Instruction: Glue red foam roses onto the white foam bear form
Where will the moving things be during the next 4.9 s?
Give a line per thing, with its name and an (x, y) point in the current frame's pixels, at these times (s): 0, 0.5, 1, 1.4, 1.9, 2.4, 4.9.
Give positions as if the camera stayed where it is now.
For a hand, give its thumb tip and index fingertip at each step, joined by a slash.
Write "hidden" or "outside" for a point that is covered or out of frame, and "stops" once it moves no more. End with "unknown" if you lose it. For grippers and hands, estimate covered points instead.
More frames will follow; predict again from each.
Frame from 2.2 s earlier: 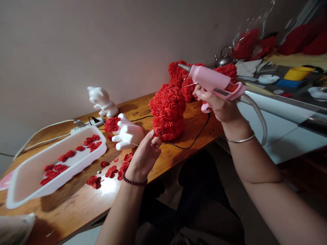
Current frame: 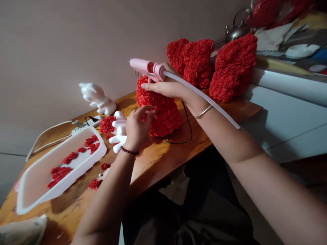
left hand: (154, 112)/(154, 110) (156, 114)/(155, 112) (154, 114)/(156, 114) (152, 117)/(156, 118) (147, 122)/(158, 116) (148, 120)/(158, 111) (154, 116)/(156, 116)
right hand: (140, 86)/(152, 86) (142, 86)/(153, 85) (142, 86)/(150, 85) (142, 86)/(150, 86) (143, 84)/(150, 83) (143, 87)/(147, 84) (141, 81)/(148, 79)

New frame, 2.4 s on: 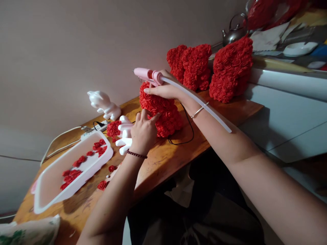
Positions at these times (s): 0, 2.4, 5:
left hand: (151, 123)/(160, 113) (157, 118)/(158, 118) (171, 137)/(166, 126)

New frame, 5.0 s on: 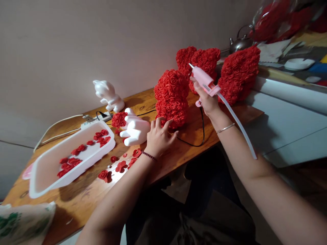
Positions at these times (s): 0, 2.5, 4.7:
red rose-covered foam bear: (171, 100) (167, 94) hidden
left hand: (177, 132)/(172, 121) (160, 92)/(157, 95) (160, 93)/(160, 93)

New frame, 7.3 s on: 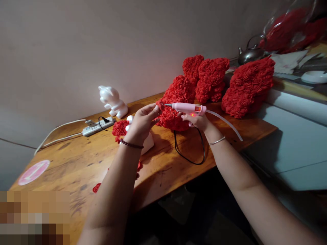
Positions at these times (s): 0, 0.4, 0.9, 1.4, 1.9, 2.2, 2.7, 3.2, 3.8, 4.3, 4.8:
right hand: (181, 117)/(185, 119) (181, 116)/(184, 118) (180, 117)/(183, 119) (180, 116)/(182, 117) (180, 117)/(181, 118) (180, 116)/(183, 119) (180, 116)/(183, 118) (180, 117)/(182, 118) (180, 116)/(184, 119) (180, 117)/(177, 116) (183, 114)/(181, 117)

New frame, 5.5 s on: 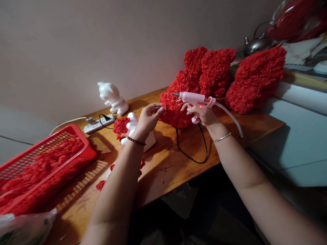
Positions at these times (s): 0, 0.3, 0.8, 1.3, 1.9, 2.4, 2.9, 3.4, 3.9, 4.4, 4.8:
pink hot glue gun: (195, 99) (195, 98) (194, 98) (195, 96) (192, 98) (191, 99) (189, 101) (189, 101) (188, 101) stops
red rose-covered foam bear: (180, 99) (180, 99) (177, 98) (176, 99) (175, 98) (173, 99) (174, 100) (174, 99) (175, 99) (175, 99) (172, 101)
left hand: (168, 108)/(166, 108) (169, 113)/(168, 113) (168, 113)/(167, 113) (168, 117)/(170, 115) (165, 117)/(168, 118) (170, 130)/(174, 132) (164, 119)/(165, 120) (166, 119)/(167, 121) (163, 117)/(165, 119) (165, 119)/(167, 121) (168, 123)/(172, 124)
right hand: (186, 109)/(187, 112) (187, 109)/(186, 111) (186, 108)/(185, 111) (183, 103)/(181, 105) (184, 106)/(178, 105) (183, 108)/(177, 105) (182, 109)/(179, 110) (182, 109)/(180, 111) (182, 109)/(175, 108) (181, 109)/(179, 110) (180, 110)/(184, 114)

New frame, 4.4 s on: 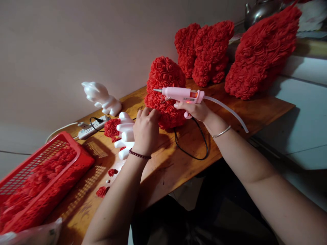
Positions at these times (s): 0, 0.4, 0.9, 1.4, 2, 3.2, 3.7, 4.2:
pink hot glue gun: (179, 94) (178, 95) (187, 86) (195, 71) (182, 54) (187, 54) (210, 59) (216, 65)
red rose-covered foam bear: (166, 93) (163, 95) (162, 91) (169, 86) (170, 93) (173, 88) (170, 84) (162, 88)
left hand: (157, 117)/(161, 119) (161, 121)/(166, 122) (162, 112)/(162, 111) (161, 94)/(162, 94) (164, 84)/(168, 89) (162, 83)/(165, 69) (168, 107)/(162, 93) (168, 121)/(163, 112)
right hand: (173, 105)/(172, 106) (172, 106)/(177, 109) (178, 96)/(177, 97) (185, 77)/(182, 78) (174, 57)/(173, 62) (180, 55)/(179, 63) (200, 67)/(196, 67) (205, 73)/(200, 74)

